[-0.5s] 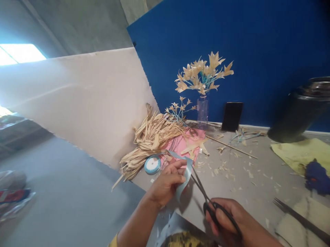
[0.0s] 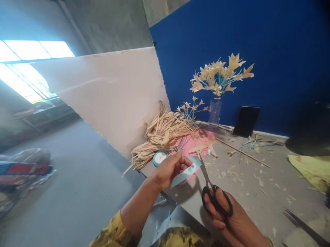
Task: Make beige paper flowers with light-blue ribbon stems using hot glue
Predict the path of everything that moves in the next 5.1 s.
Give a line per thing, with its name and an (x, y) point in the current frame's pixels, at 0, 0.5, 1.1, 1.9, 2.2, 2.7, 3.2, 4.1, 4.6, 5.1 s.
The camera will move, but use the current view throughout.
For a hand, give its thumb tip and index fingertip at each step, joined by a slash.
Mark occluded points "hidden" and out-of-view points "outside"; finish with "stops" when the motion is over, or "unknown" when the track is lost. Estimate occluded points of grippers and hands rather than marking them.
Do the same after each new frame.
black-handled scissors: (209, 185) (210, 182) (207, 178) (207, 179) (216, 188) (217, 177) (226, 183) stops
light-blue ribbon strip: (186, 174) (197, 164) (195, 165) (184, 140) (172, 116) (242, 153) (255, 165) (279, 163) (305, 167) (287, 180)
thin white tape roll: hidden (181, 180) (180, 176) (179, 169) stops
left hand: (182, 149)/(192, 167) (203, 166)/(197, 172) (200, 162)/(193, 168) (183, 141)/(182, 148) (173, 118)/(173, 120) (245, 157)/(233, 158) (254, 164)/(247, 168) (259, 164)/(246, 167) (273, 167)/(269, 156) (285, 162)/(271, 160)
right hand: (216, 187)/(205, 201) (218, 187)/(204, 198) (221, 186)/(204, 190) (205, 190)/(204, 197) (223, 198)/(223, 200) (229, 184)/(225, 184) (265, 159)/(266, 170) (318, 152)/(313, 163) (305, 156)/(305, 166) (298, 162)/(291, 158)

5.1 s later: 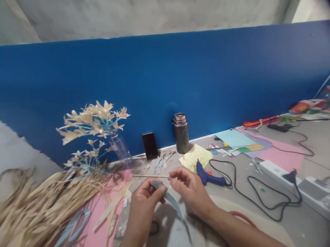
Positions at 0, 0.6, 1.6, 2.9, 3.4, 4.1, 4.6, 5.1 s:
light-blue ribbon strip: (173, 202) (161, 198) (156, 204) hidden (163, 195) stops
left hand: (166, 186)/(162, 188) (150, 178)/(151, 184) (154, 190)/(159, 194) unknown
right hand: (168, 184)/(168, 179) (168, 204)/(175, 215) (162, 200)/(158, 209) unknown

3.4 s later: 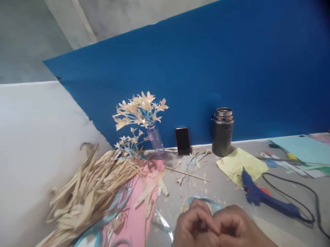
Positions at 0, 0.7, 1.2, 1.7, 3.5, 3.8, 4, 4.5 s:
light-blue ribbon strip: (207, 201) (202, 200) (201, 199) (201, 200) (200, 204) (202, 202) stops
left hand: (217, 240)/(212, 235) (201, 221)/(206, 230) (207, 220)/(210, 225) (201, 215)/(207, 221) (144, 228)/(145, 235) unknown
right hand: (204, 245)/outside (206, 218)/(213, 233) (206, 215)/(212, 229) (206, 211)/(213, 226) (205, 222)/(215, 235) (203, 226)/(211, 239) (204, 227)/(211, 238) (205, 227)/(213, 236)

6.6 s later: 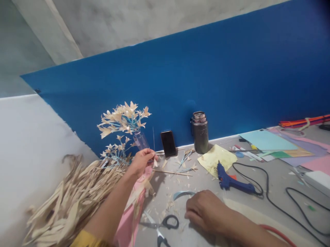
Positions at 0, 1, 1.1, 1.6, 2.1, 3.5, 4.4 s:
light-blue ribbon strip: (184, 193) (191, 193) (191, 193) (191, 193) (191, 193) (199, 195) (195, 164)
beige flower on a wire stem: (156, 163) (177, 149) (186, 142) (189, 173) (193, 169) hidden hidden
dark blue hot glue gun: (229, 181) (229, 181) (229, 181) (229, 181) (229, 181) (229, 181) (233, 174)
right hand: (187, 215)/(193, 219) (193, 180)/(194, 184) (196, 174)/(197, 178) (198, 181)/(200, 185) (199, 178)/(198, 177) (198, 168)/(197, 175) (237, 177)/(232, 172)

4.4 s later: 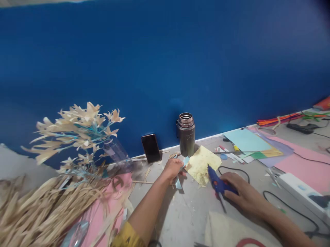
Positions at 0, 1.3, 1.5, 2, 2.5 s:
dark blue hot glue gun: (219, 184) (203, 163) (202, 165) (206, 162) (214, 172)
left hand: (185, 163)/(185, 167) (185, 171)/(186, 175) (185, 171)/(186, 176) (185, 170)/(186, 175) (184, 164)/(183, 169)
right hand: (223, 189)/(218, 181) (202, 167)/(212, 182) (202, 168)/(212, 183) (204, 168)/(210, 181) (216, 177)/(217, 176)

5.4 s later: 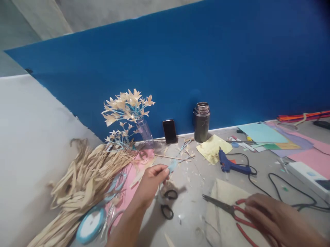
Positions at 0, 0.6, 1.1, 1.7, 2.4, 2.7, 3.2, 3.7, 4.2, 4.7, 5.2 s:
light-blue ribbon strip: (172, 167) (190, 179) (176, 167) (178, 160) (180, 162) (183, 162) (188, 161) stops
beige flower on a wire stem: (191, 156) (191, 156) (191, 157) (193, 152) (198, 134) (223, 125) (187, 140) (188, 140) (187, 141) (192, 137) (185, 142)
left hand: (172, 169)/(170, 177) (191, 176)/(188, 179) (181, 160)/(177, 161) (182, 153)/(178, 155) (181, 148)/(179, 151) (184, 149)/(181, 153) (191, 152)/(188, 154) (192, 152)/(187, 153) (190, 152)/(185, 152) stops

